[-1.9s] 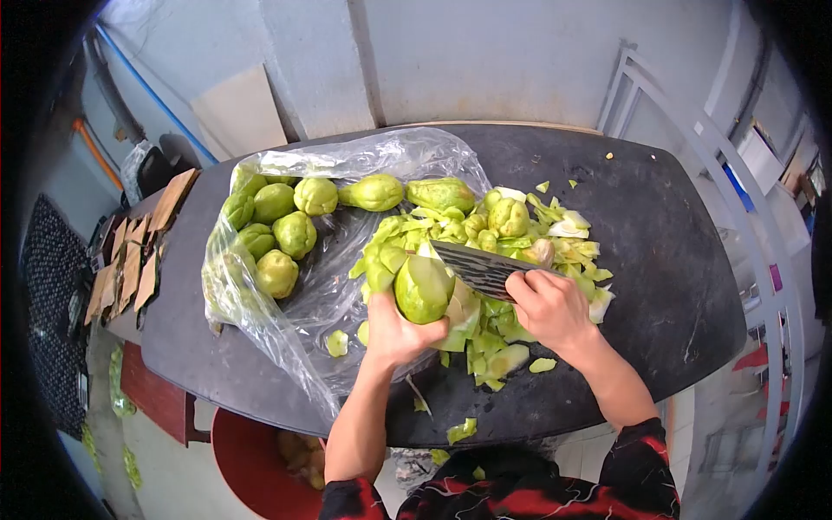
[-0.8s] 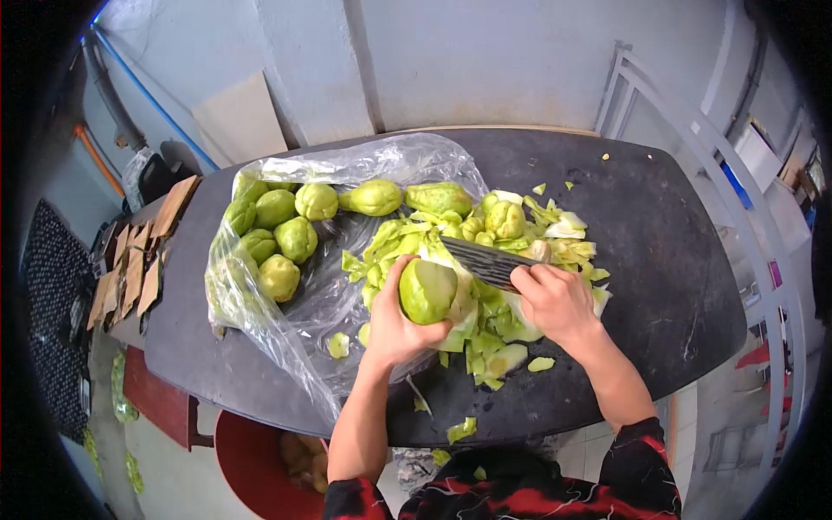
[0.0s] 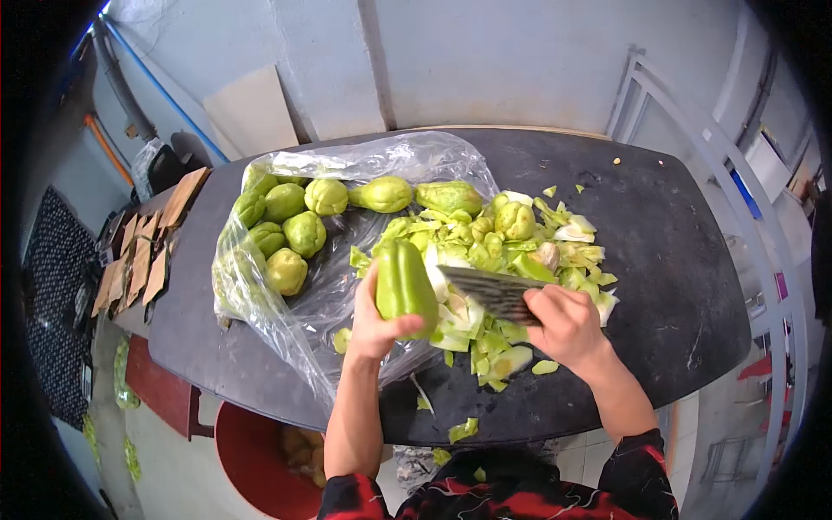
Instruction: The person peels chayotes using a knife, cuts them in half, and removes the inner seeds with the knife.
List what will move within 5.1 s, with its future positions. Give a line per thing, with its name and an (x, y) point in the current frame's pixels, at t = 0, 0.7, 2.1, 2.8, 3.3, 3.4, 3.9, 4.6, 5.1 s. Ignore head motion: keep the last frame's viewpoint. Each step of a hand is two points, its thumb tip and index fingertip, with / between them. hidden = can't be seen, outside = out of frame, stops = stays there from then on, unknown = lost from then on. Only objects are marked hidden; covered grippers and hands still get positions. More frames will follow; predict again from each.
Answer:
large green chayote with trimmed ends: (406, 286) (437, 311) (407, 290) (418, 302) (429, 316) (427, 313) (410, 297) stops
cleaver with dark patterned blade: (497, 294) (497, 264) (458, 315) (461, 314) (475, 274) (476, 266) (436, 347) stops
left hand: (412, 313)/(406, 257) (455, 354)/(434, 274) (380, 275)/(416, 267) (389, 296)/(424, 269) (400, 303)/(439, 279) (392, 299)/(437, 271) (367, 285)/(414, 260) (373, 296)/(415, 261) (375, 308)/(422, 262)
right hand: (529, 315)/(535, 304) (529, 277)/(530, 278) (492, 322)/(488, 315) (496, 323)/(496, 317) (505, 291)/(503, 293) (512, 285)/(512, 284) (479, 343)/(478, 342) (484, 346)/(480, 340) (490, 352)/(485, 346)

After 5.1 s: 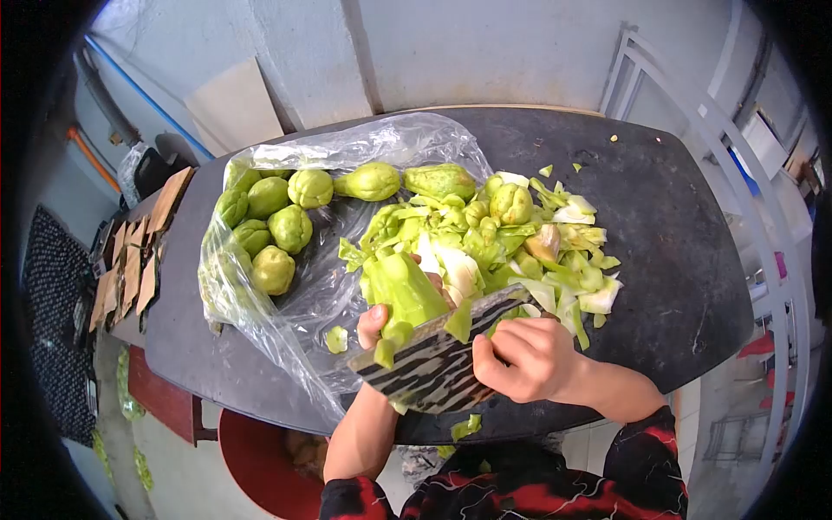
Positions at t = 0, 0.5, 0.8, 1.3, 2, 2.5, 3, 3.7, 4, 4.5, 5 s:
large green chayote with trimmed ends: (406, 299) (422, 317) (390, 299) (405, 295) (395, 300) (407, 293) (403, 306) (401, 301) (397, 293) (397, 293) (397, 302)
cleaver with dark patterned blade: (435, 356) (464, 264) (457, 300) (433, 342) (453, 302) (443, 343) (457, 301) (461, 269) (437, 328) (446, 310) (453, 301)
left hand: (363, 311)/(412, 256) (383, 325)/(436, 276) (343, 285)/(397, 254) (361, 281)/(419, 265) (355, 288)/(398, 256) (372, 299)/(415, 254) (362, 304)/(406, 251) (348, 294)/(398, 250) (344, 281)/(407, 256) (350, 291)/(406, 258) (357, 301)/(405, 254)
right hand: (490, 354)/(486, 349) (503, 287)/(504, 281) (499, 311)/(498, 308) (476, 340)/(475, 339) (494, 314)/(491, 310) (494, 345)/(490, 339) (497, 314)/(496, 309) (507, 287)/(506, 283) (489, 330)/(484, 324) (487, 319)/(489, 314) (490, 315)/(490, 310)

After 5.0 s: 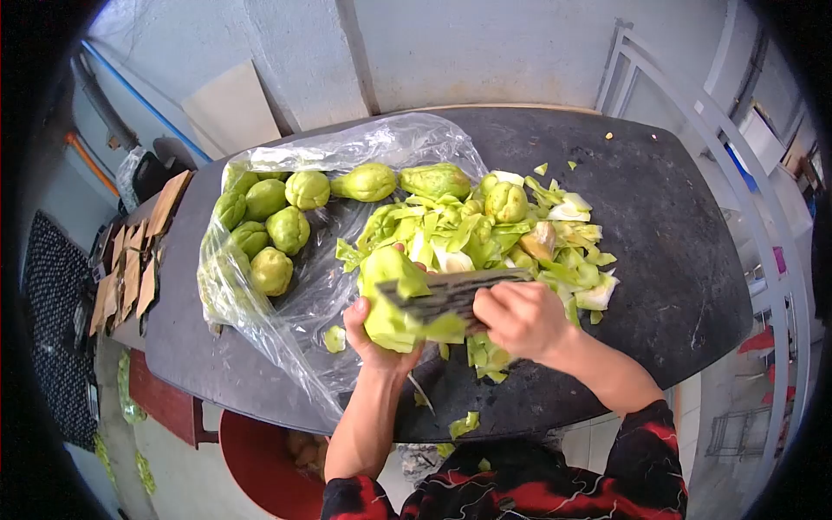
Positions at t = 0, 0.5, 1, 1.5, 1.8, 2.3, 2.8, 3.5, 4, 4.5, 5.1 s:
large green chayote with trimmed ends: (393, 300) (397, 303) (402, 287) (390, 293) (387, 293) (396, 290) (394, 303) (383, 289) (400, 283) (399, 300) (383, 286)
cleaver with dark patterned blade: (449, 299) (454, 272) (435, 327) (449, 298) (452, 306) (441, 336) (465, 285) (457, 285) (443, 316) (457, 300) (456, 283)
left hand: (353, 300)/(400, 253) (348, 307)/(405, 257) (352, 285)/(413, 257) (351, 287)/(397, 254) (345, 295)/(390, 248) (353, 300)/(402, 251) (353, 300)/(401, 248) (337, 280)/(380, 255) (365, 288)/(402, 269) (364, 305)/(397, 251) (335, 278)/(375, 250)
right hand: (485, 312)/(485, 307) (496, 286)/(495, 284) (482, 327)/(478, 323) (485, 307)/(485, 302) (491, 310)/(491, 307) (491, 338)/(488, 331) (492, 300)/(493, 295) (500, 294)/(498, 290) (490, 316)/(487, 316) (499, 310)/(498, 305) (502, 293)/(502, 290)

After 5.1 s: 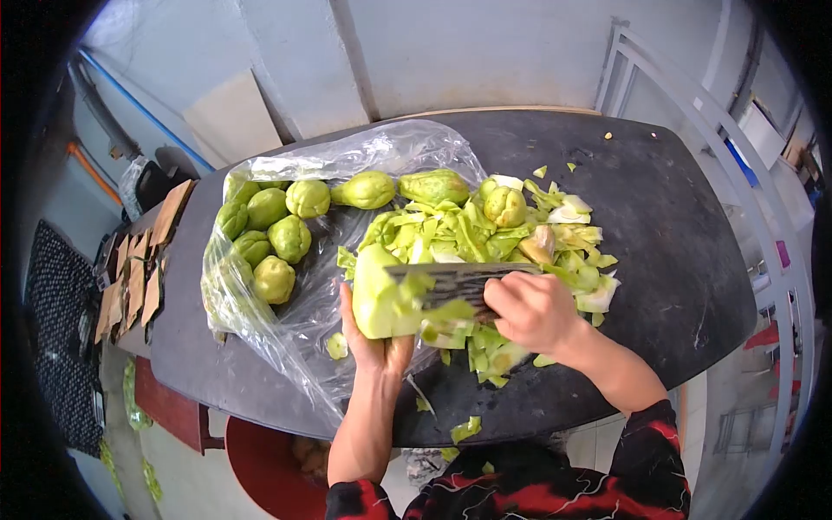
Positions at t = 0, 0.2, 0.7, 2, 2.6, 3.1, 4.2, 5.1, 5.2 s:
large green chayote with trimmed ends: (382, 294) (387, 292) (386, 297) (398, 315) (388, 302) (389, 304) (406, 326) (377, 305) (380, 296)
cleaver with dark patterned blade: (454, 290) (439, 322) (445, 309) (459, 263) (431, 339) (430, 346) (446, 299) (446, 300) (438, 323)
left hand: (335, 287)/(374, 258) (348, 289)/(392, 261) (350, 293)/(389, 257) (352, 316)/(400, 263) (342, 288)/(391, 262) (340, 295)/(386, 261) (356, 305)/(418, 261) (320, 294)/(374, 259) (330, 286)/(390, 264)
right hand: (500, 299)/(500, 296) (487, 325)/(482, 319) (486, 315)/(484, 310) (499, 280)/(498, 279) (476, 340)/(471, 336) (475, 345)/(472, 341) (486, 312)/(489, 312) (486, 311)/(487, 310) (480, 327)/(480, 324)

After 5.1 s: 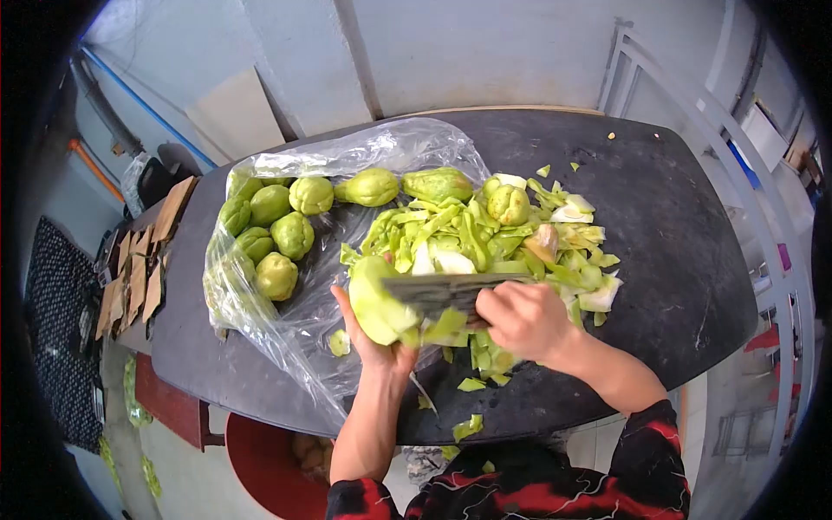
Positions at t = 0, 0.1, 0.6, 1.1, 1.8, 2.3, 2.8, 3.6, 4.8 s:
large green chayote with trimmed ends: (381, 302) (383, 293) (388, 297) (382, 299) (399, 309) (406, 307) (380, 295) (389, 299) (391, 291)
cleaver with dark patterned blade: (450, 298) (442, 321) (433, 334) (446, 311) (454, 303) (461, 280) (455, 292) (456, 294) (445, 322)
left hand: (323, 290)/(378, 256) (334, 283)/(394, 261) (349, 293)/(394, 268) (344, 298)/(380, 260) (354, 308)/(393, 250) (362, 304)/(411, 262) (341, 296)/(381, 261) (350, 294)/(388, 263) (353, 305)/(401, 264)
right hand: (490, 308)/(491, 308) (484, 325)/(483, 322) (475, 330)/(474, 330) (483, 319)/(484, 314) (489, 314)/(490, 309) (497, 294)/(495, 290) (495, 303)/(496, 301) (490, 301)/(492, 298) (487, 324)/(487, 321)

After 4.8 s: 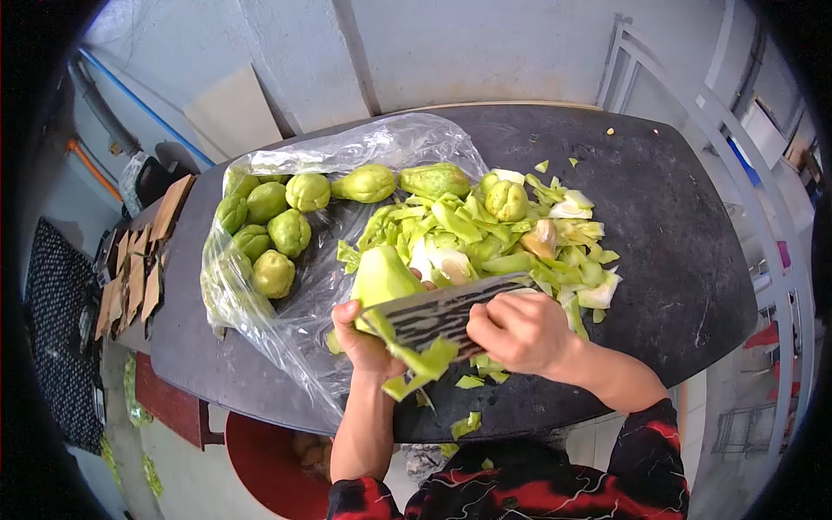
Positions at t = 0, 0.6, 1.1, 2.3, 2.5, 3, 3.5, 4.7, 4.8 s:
large green chayote with trimmed ends: (387, 289) (396, 294) (402, 301) (396, 291) (394, 290) (389, 295) (401, 306) (396, 294) (396, 295)
cleaver with dark patterned blade: (442, 320) (434, 342) (446, 301) (433, 331) (439, 314) (452, 293) (452, 290) (434, 330) (434, 329)
left hand: (348, 302)/(398, 261) (354, 307)/(406, 259) (362, 316)/(407, 262) (358, 289)/(405, 261) (359, 288)/(404, 263) (359, 294)/(388, 256) (368, 300)/(403, 256) (358, 289)/(391, 256) (362, 291)/(392, 256)
right hand: (485, 322)/(484, 319) (484, 346)/(480, 341) (486, 312)/(488, 311) (474, 327)/(475, 328) (481, 317)/(481, 315) (495, 299)/(495, 298) (491, 298)/(492, 294) (478, 328)/(477, 328) (476, 327)/(477, 328)

